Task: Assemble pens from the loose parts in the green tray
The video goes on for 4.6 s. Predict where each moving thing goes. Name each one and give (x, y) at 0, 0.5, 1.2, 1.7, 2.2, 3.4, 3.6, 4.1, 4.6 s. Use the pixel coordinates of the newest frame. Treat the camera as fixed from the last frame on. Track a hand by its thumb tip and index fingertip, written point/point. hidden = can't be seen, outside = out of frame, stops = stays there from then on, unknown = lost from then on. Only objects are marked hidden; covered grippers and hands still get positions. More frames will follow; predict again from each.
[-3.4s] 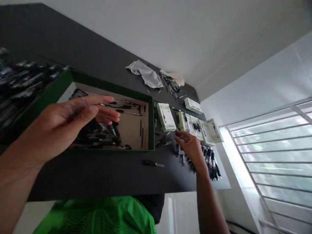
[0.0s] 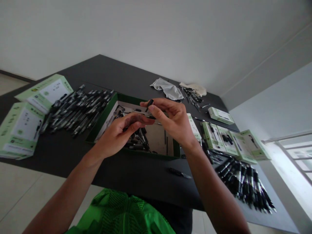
clear pen with black grip: (131, 120) (128, 122) (124, 117) (123, 106) (122, 105) (133, 113) (138, 119) hidden hidden
clear pen with black grip: (149, 105) (140, 116) hidden hidden hidden hidden hidden hidden hidden
clear pen with black grip: hidden hidden hidden hidden hidden (155, 112) (153, 106) (148, 114) (145, 119)
left hand: (145, 122)/(150, 122) (146, 123)/(150, 120) (137, 116)/(142, 117) (129, 109)/(136, 106) (127, 107)/(134, 104) (142, 114)/(149, 114) (153, 119)/(159, 119) (159, 123)/(160, 124) (158, 124)/(160, 122)
right hand: (148, 106)/(142, 106) (142, 114)/(137, 105) (158, 123)/(153, 122) (161, 122)/(157, 122) (166, 117)/(163, 118) (158, 113)/(156, 113) (155, 105)/(153, 107) (152, 112)/(149, 114) (151, 113)/(144, 111)

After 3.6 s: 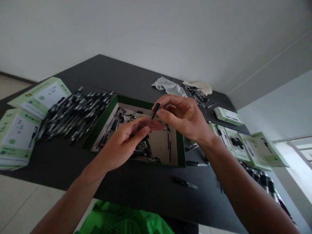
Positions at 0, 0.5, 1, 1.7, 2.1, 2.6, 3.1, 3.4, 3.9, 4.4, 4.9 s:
clear pen with black grip: (136, 127) hidden hidden (133, 126) (137, 127) (149, 132) (191, 129) (197, 130) (190, 136) (187, 140) (171, 138)
clear pen with black grip: (155, 112) (149, 122) (145, 128) hidden hidden hidden hidden hidden hidden hidden hidden
left hand: (154, 127)/(162, 126) (161, 133)/(163, 132) (160, 133)/(163, 130) (149, 123)/(156, 119) (153, 129)/(159, 120) (161, 135)/(163, 128) (156, 133)/(158, 135) (156, 130)/(159, 133) (162, 131)/(162, 133) (175, 134)/(178, 128) (172, 135)/(177, 128)
right hand: (156, 111)/(154, 113) (152, 121)/(149, 122) (152, 121)/(144, 119) (156, 115)/(148, 112) (142, 127)/(137, 122) (150, 123)/(147, 124) (209, 108)/(204, 109) (204, 120)/(203, 117) (200, 127)/(198, 125) (195, 128)/(193, 125) (181, 124)/(179, 124)

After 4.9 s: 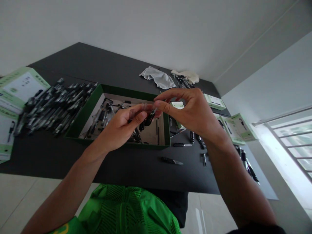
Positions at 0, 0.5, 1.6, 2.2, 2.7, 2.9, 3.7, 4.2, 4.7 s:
clear pen with black grip: (151, 116) (161, 117) (162, 114) (150, 127) (150, 119) (140, 118) (121, 102) hidden hidden
clear pen with black grip: hidden hidden hidden hidden hidden hidden hidden (133, 91) (129, 102)
left hand: (150, 112)/(158, 108) (140, 109)/(148, 104) (141, 108)/(149, 104) (140, 107)/(148, 104) (142, 112)/(147, 109) (146, 117)/(148, 114) (124, 104)/(129, 106) (133, 113)/(137, 112) (133, 112)/(137, 112)
right hand: (157, 101)/(157, 102) (166, 104)/(166, 103) (161, 110)/(161, 110) (153, 119)/(152, 118) (155, 108)/(152, 106) (142, 106)/(141, 106) (135, 135)/(136, 137) (130, 92)/(130, 94) (125, 100)/(121, 97)

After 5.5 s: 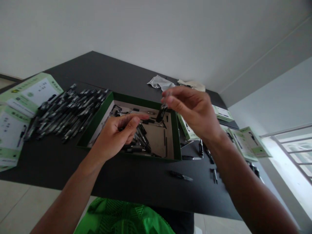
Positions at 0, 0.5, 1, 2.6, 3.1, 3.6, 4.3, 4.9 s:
clear pen with black grip: (161, 113) (167, 121) (170, 123) (181, 122) (168, 135) (160, 137) (159, 125) (159, 125)
left hand: (141, 118)/(148, 118) (143, 119)/(148, 123) (142, 119)/(147, 124) (148, 124)/(150, 121) (173, 139)/(169, 131) (166, 134)/(162, 134) (164, 121)/(164, 124) (167, 122)/(168, 122)
right hand: (161, 102)/(157, 101) (172, 113)/(169, 111) (174, 115)/(173, 113) (184, 115)/(182, 109) (176, 137)/(176, 130) (191, 150)/(184, 139) (193, 103)/(196, 100) (193, 103)/(195, 100)

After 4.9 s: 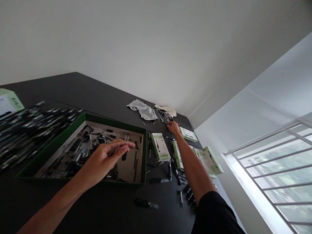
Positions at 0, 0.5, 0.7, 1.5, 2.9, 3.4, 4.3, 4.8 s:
clear pen with black grip: hidden (172, 120) (171, 116) (141, 143) (134, 148) (152, 131) hidden hidden
left hand: (131, 146)/(135, 145) (132, 147)/(135, 147) (133, 148)/(136, 146) (141, 154)/(142, 147) (119, 134)/(125, 130) (116, 134)/(124, 127) (113, 141)/(117, 146) (102, 142)/(109, 148)
right hand: (167, 125)/(169, 123) (168, 120)/(170, 118) (168, 115)/(168, 113) (144, 143)/(139, 136) (141, 137)/(138, 135) (159, 123)/(158, 110) (175, 157)/(175, 152) (165, 159)/(166, 154)

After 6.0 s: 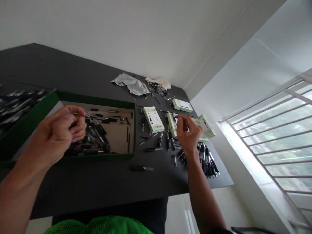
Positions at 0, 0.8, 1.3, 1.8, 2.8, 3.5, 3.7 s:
left hand: (81, 115)/(85, 116) (92, 116)/(92, 117) (84, 105)/(89, 112) (75, 105)/(76, 109) (85, 117)/(86, 108) (81, 112)/(83, 92) (81, 111)/(87, 96)
right hand: (180, 118)/(175, 118) (178, 125)/(172, 125) (175, 125)/(171, 124) (101, 127)/(101, 130) (77, 106)/(75, 103) (169, 130)/(170, 133) (167, 134)/(170, 139)

